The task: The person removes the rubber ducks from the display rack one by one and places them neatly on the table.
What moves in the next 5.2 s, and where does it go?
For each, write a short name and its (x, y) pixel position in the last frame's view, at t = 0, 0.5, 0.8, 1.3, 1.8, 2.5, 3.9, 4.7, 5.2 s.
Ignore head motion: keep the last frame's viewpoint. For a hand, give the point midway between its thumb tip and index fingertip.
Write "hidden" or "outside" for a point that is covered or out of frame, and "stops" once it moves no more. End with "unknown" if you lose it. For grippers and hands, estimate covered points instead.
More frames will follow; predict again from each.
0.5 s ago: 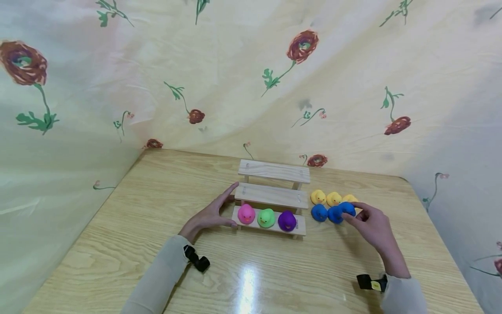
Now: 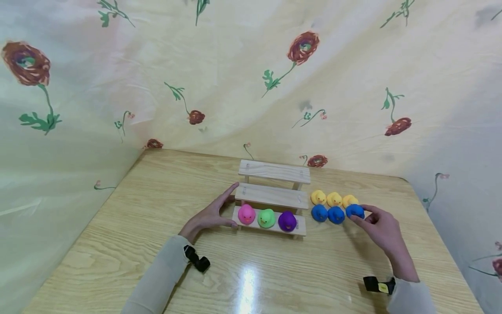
right hand: (362, 211) (364, 216) (363, 217) (363, 217) (362, 216) (365, 209) (329, 209) (303, 216) (297, 220)

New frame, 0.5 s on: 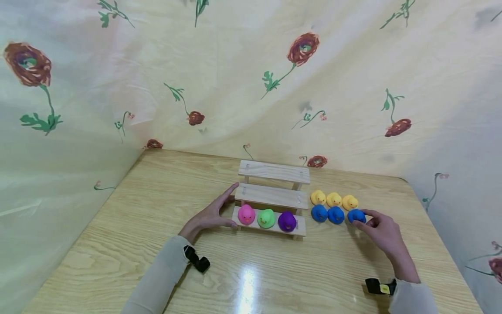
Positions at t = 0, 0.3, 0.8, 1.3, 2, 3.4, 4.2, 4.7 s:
right hand: (364, 218) (363, 218) (362, 218) (362, 218) (365, 210) (328, 210) (303, 217) (297, 221)

